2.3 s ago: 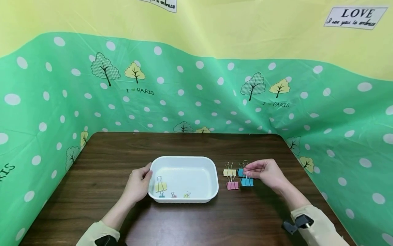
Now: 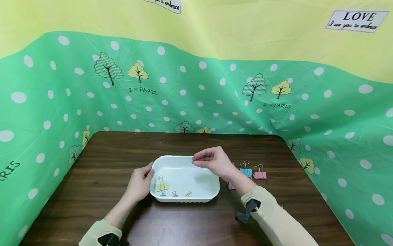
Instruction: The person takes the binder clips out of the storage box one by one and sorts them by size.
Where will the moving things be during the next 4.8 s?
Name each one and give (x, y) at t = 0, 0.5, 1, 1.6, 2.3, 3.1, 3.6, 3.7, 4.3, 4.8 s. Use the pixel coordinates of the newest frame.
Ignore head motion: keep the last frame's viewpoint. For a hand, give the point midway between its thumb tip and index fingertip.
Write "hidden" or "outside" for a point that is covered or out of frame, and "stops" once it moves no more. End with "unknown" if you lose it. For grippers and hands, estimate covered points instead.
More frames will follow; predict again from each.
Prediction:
medium yellow binder clip: (162, 185) (162, 185) (162, 185) (162, 186) (181, 177) (216, 169) (239, 172) (243, 172) (260, 179) (266, 184)
right hand: (199, 162) (178, 168) (168, 174) (165, 178) (184, 167) (222, 158) (245, 161) (249, 162) (267, 169) (273, 175)

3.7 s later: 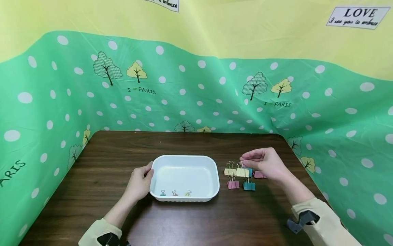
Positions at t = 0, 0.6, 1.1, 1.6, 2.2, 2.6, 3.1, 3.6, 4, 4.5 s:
medium yellow binder clip: (243, 172) (260, 179) (266, 184) (265, 188) stops
right hand: (249, 161) (267, 168) (274, 174) (273, 178) (273, 178) (261, 164) (213, 167) (175, 182) (167, 191) (165, 193)

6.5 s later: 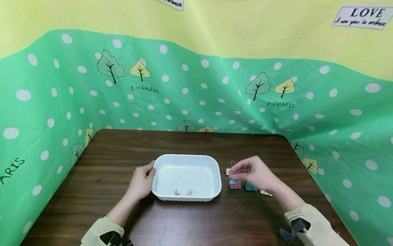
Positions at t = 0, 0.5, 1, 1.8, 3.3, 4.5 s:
small blue binder clip: (232, 182) (236, 191) (237, 197) stops
small pink binder clip: (177, 193) (177, 193) (177, 193) (177, 193) (177, 193) (182, 186)
right hand: (237, 178) (241, 187) (242, 192) (229, 172) (179, 189) (184, 183)

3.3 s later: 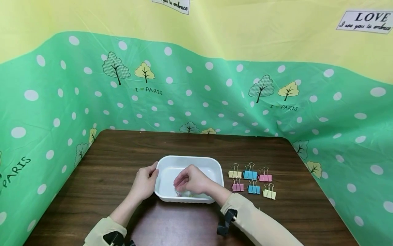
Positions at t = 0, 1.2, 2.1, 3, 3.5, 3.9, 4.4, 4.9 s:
small pink binder clip: (179, 195) (184, 187) (210, 178) (237, 188) (251, 198) (256, 202) stops
right hand: (181, 190) (187, 185) (214, 175) (243, 185) (256, 194) (261, 197) (260, 191) (228, 177)

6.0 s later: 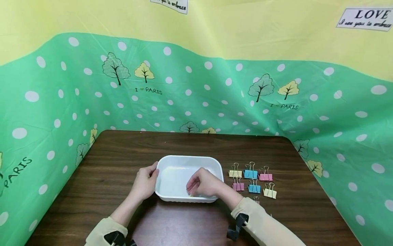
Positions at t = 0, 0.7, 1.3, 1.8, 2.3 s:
small yellow binder clip: (192, 195) (193, 187) (219, 181) (245, 186) (264, 195)
right hand: (195, 194) (194, 183) (221, 176) (249, 181) (268, 189)

